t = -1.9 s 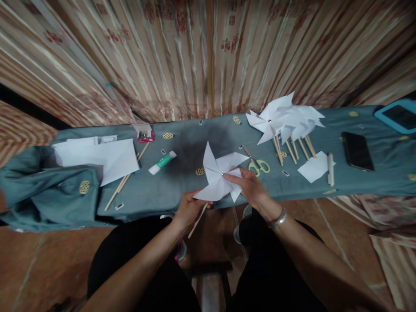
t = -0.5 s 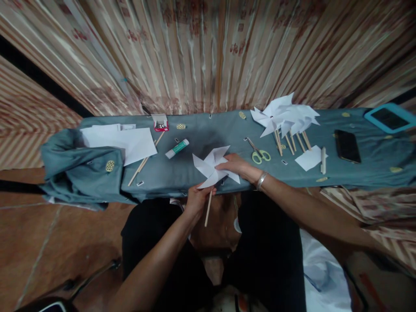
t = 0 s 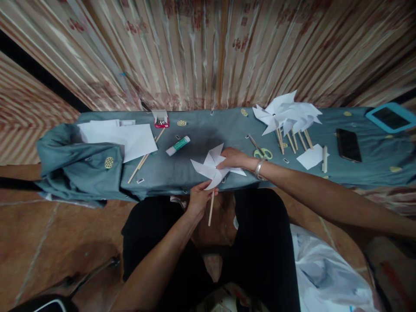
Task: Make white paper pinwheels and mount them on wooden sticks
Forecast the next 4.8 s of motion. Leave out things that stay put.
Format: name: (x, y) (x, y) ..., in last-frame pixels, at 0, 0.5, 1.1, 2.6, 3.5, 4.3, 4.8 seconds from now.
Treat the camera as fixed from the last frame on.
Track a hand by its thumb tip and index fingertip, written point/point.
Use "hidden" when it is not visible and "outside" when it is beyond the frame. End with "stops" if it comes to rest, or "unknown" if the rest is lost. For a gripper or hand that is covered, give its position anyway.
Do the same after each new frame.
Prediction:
left hand: (218, 187)/(215, 181) (217, 188)/(214, 181) (216, 188)/(214, 182) (216, 181)/(220, 192) stops

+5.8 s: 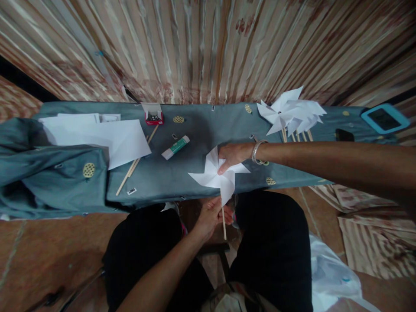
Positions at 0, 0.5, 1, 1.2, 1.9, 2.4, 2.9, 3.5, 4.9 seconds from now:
wooden stick: (223, 213) (223, 214) (226, 214) (229, 214) stops
left hand: (227, 197)/(231, 202) (229, 197)/(233, 200) (231, 198)/(233, 200) (232, 198)/(235, 199) (232, 197)/(234, 198) (238, 199)/(234, 198) (238, 197)/(235, 198) (235, 196)/(234, 204) (234, 195)/(234, 204)

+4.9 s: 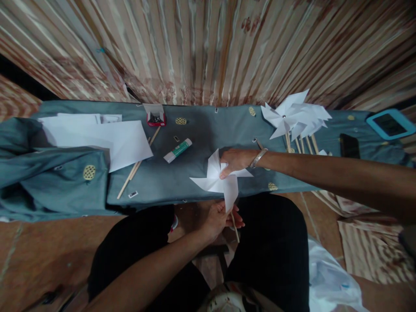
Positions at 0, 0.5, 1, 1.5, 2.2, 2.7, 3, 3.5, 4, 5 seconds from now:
left hand: (237, 201)/(237, 210) (240, 202)/(238, 209) (239, 201)/(237, 210) (242, 204)/(241, 213) (244, 202)/(241, 211) stops
right hand: (220, 178)/(224, 171) (219, 178)/(223, 171) (220, 178)/(225, 170) (225, 179)/(229, 174) (230, 180)/(228, 171) stops

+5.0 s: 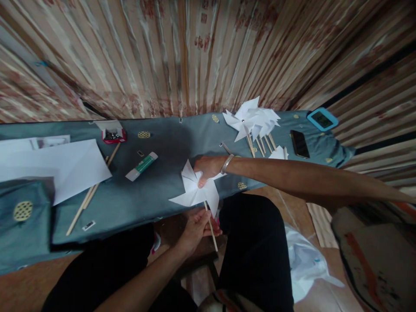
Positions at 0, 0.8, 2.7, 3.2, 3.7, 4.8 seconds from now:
white paper pinwheel: (198, 187) (198, 188) (204, 192) (218, 205) (208, 186) (205, 184)
wooden stick: (210, 223) (213, 225) hidden hidden hidden (188, 198)
left hand: (214, 211)/(213, 222) (215, 209)/(217, 220) (187, 210)/(193, 213) unknown
right hand: (201, 189)/(197, 179) (199, 189)/(198, 180) (208, 191)/(209, 188) (221, 203)/(216, 200) (211, 186)/(212, 187) (207, 183)/(211, 186)

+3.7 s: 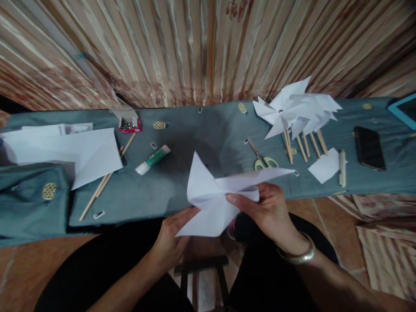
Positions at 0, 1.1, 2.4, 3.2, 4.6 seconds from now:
white paper pinwheel: (222, 196) (219, 191) (223, 208) (228, 211) (229, 216)
wooden stick: hidden (197, 205) (206, 190) (212, 195) (220, 203)
left hand: (199, 224)/(205, 220) (197, 210)/(203, 211) (195, 204)/(197, 216) (201, 215)/(197, 214) (204, 211)/(194, 237)
right hand: (226, 197)/(228, 199) (221, 191)/(227, 195) (239, 204)/(228, 201) (240, 207)/(232, 203) (236, 219)/(227, 202)

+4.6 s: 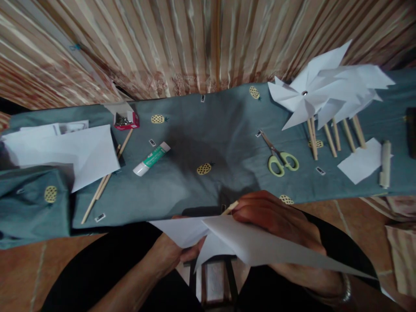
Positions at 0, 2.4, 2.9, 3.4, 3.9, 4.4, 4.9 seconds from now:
white paper pinwheel: (237, 241) (233, 241) (233, 240) (226, 222) (220, 199) (214, 201) (213, 199)
wooden stick: (226, 211) hidden (225, 222) (230, 206) (214, 239) (197, 279) (202, 259)
right hand: (246, 244)/(234, 221) (252, 245)/(235, 224) (251, 248)/(237, 221) (240, 215)/(230, 217) (222, 201)/(222, 196) (215, 203)/(216, 200) (216, 201)/(217, 197)

